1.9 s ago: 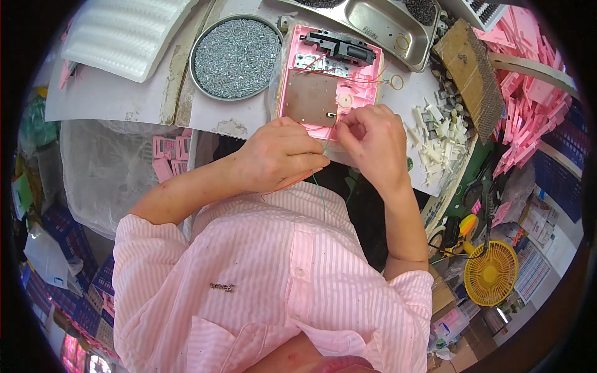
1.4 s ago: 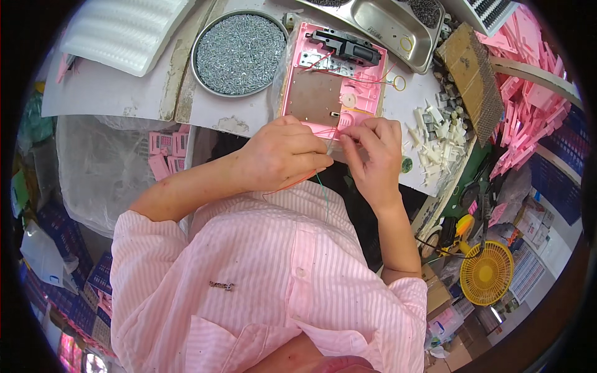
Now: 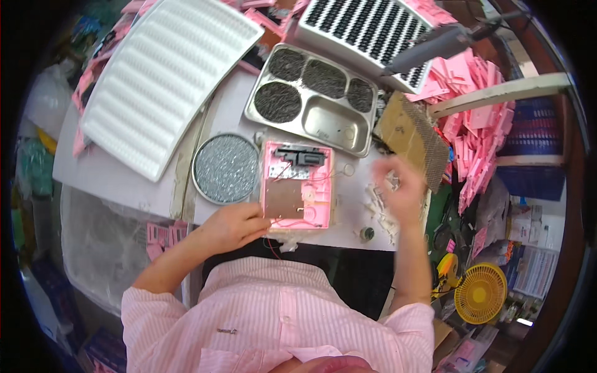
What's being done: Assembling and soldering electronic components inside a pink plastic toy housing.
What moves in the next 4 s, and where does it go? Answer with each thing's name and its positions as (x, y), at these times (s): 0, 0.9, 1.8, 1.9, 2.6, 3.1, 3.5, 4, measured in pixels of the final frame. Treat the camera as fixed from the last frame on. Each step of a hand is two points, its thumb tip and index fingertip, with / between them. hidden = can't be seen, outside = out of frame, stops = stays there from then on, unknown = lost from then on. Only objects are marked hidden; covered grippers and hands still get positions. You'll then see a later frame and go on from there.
right hand: (369, 175)/(372, 167) (436, 88)/(439, 84) (325, 221)/(321, 214) (325, 222)/(322, 214) (312, 218)/(320, 213) (317, 217)/(315, 207) stops

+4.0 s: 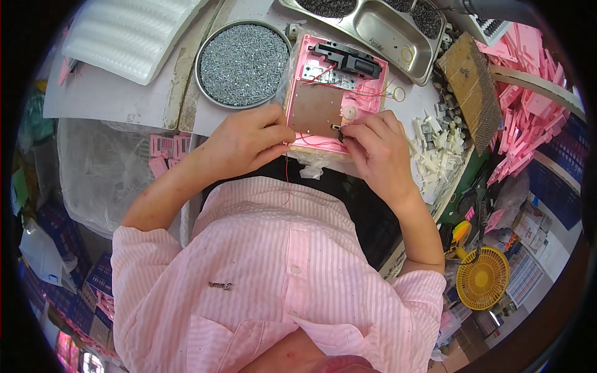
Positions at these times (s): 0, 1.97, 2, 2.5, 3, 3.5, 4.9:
white foam tray of black speakers: (487, 19) outside outside hidden hidden hidden hidden
right hand: (349, 142)/(349, 132) (500, 12)/(482, 0) (501, 11)/outside (517, 17)/(499, 3) unknown

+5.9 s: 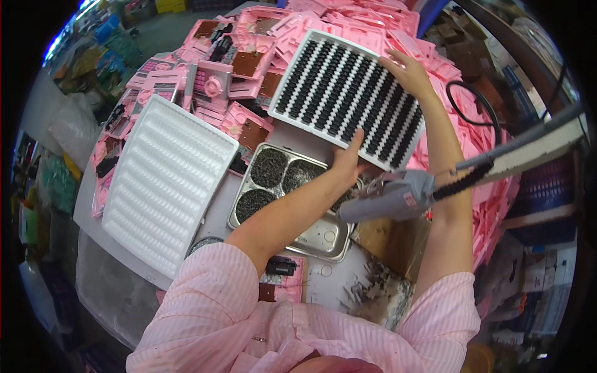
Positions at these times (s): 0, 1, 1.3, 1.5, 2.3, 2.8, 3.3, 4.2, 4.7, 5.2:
white foam tray of black speakers: (350, 96) (346, 85) (353, 111) (353, 111) hidden hidden hidden hidden hidden hidden
white plastic latch: hidden hidden hidden hidden hidden hidden (370, 279) (316, 300) (297, 332) (319, 309)
small metal spring: hidden hidden hidden hidden hidden hidden hidden hidden (288, 325) (286, 308)
left hand: (362, 132)/(345, 130) (350, 127)/(353, 131) (294, 205)/(295, 187) (248, 288)/(247, 279) (264, 303)/(266, 298) (283, 311)/(285, 308) (307, 232)/(308, 226) (294, 272)/(303, 274) (285, 324)/(285, 329) (284, 305)/(286, 299)
right hand: (381, 59)/(387, 51) (402, 108)/(396, 111) (432, 141)/(423, 133) (404, 280)/(401, 261) (302, 301)/(304, 295) (380, 299)/(381, 294) (371, 285)/(378, 285) (315, 301)/(320, 293) (306, 334)/(301, 324) (322, 314)/(326, 299)

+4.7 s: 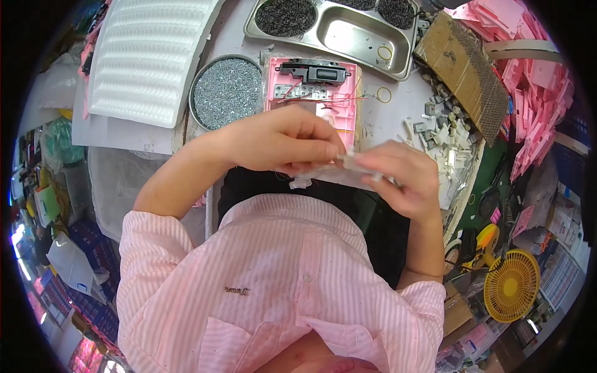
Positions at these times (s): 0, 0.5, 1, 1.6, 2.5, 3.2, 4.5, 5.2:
white plastic latch: (356, 164) (384, 135) (342, 124) stops
small metal spring: (340, 159) (332, 138) (325, 122) hidden hidden hidden (322, 121) (322, 121)
gray square button: hidden hidden hidden hidden (448, 155) (423, 185) (364, 169) (351, 178)
left hand: (335, 157)/(333, 169) (328, 137)/(330, 129) (311, 143)/(311, 135) (306, 146)/(316, 135) (462, 90)/(452, 75) (482, 55)/(478, 52) (342, 180)/(350, 152) (337, 180)/(339, 171)
right hand: (365, 178)/(360, 156) (384, 149)/(389, 127) (355, 133)/(352, 117) (395, 116)/(398, 104) (453, 162)/(449, 163) (421, 191)/(432, 168) (353, 185)/(372, 151) (345, 189)/(357, 174)

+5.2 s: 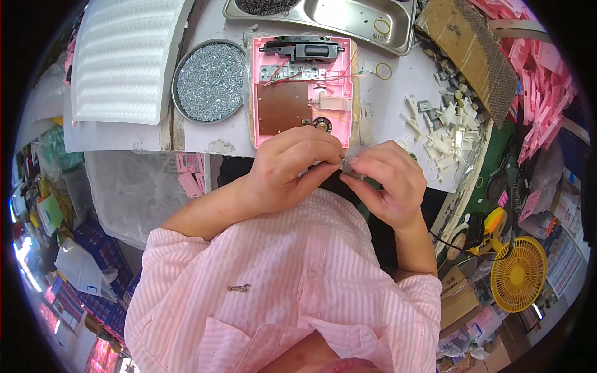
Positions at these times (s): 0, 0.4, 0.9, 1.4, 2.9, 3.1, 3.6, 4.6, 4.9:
gray square button: (349, 165) (388, 134) (337, 77) (334, 76) (340, 77) stops
soldering iron: (516, 203) (516, 203) hidden hidden hidden hidden (480, 224) (392, 126) (401, 127)
left hand: (334, 167)/(335, 158) (329, 87)/(327, 74) (285, 76)/(284, 71) (302, 68)/(301, 60) (304, 88)/(308, 87) (322, 91)/(325, 86) (330, 85)/(329, 77) stops
right hand: (344, 176)/(355, 160) (383, 145)/(396, 129) (344, 85)/(345, 69) (339, 84)/(339, 67) (455, 154)/(463, 156) (511, 220)/(509, 223) (481, 215)/(485, 208) (381, 143)/(394, 131) (391, 146)/(406, 133)

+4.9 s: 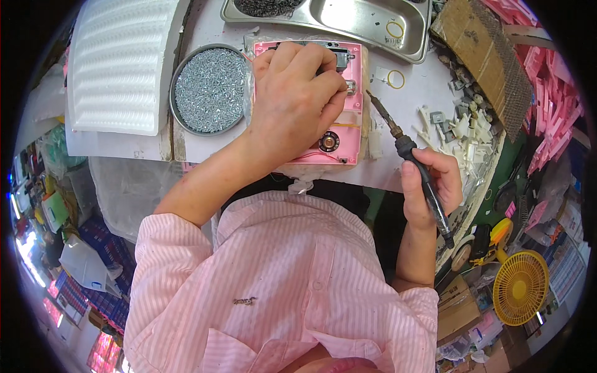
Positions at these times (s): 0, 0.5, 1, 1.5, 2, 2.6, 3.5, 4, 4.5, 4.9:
soldering iron: (417, 168) (422, 165) (418, 166) (409, 158) (407, 156) (418, 161) (389, 90) (366, 67) (410, 126) (393, 138)
left hand: (340, 95)/(338, 88) (340, 95)/(338, 90) (341, 96)/(338, 89) (343, 90)/(340, 84) (345, 90)/(342, 86) (345, 91)/(342, 85) (326, 87)/(322, 85) (319, 90)/(318, 90) (311, 82)/(300, 77) (307, 77)/(295, 74)
right hand: (401, 164)/(418, 151) (406, 162)/(424, 149) (403, 162)/(419, 150) (392, 154)/(406, 142) (389, 152)/(404, 140) (401, 156)/(416, 145) (354, 105)/(387, 63) (332, 80)/(355, 36) (381, 123)/(409, 100) (369, 136)/(387, 118)

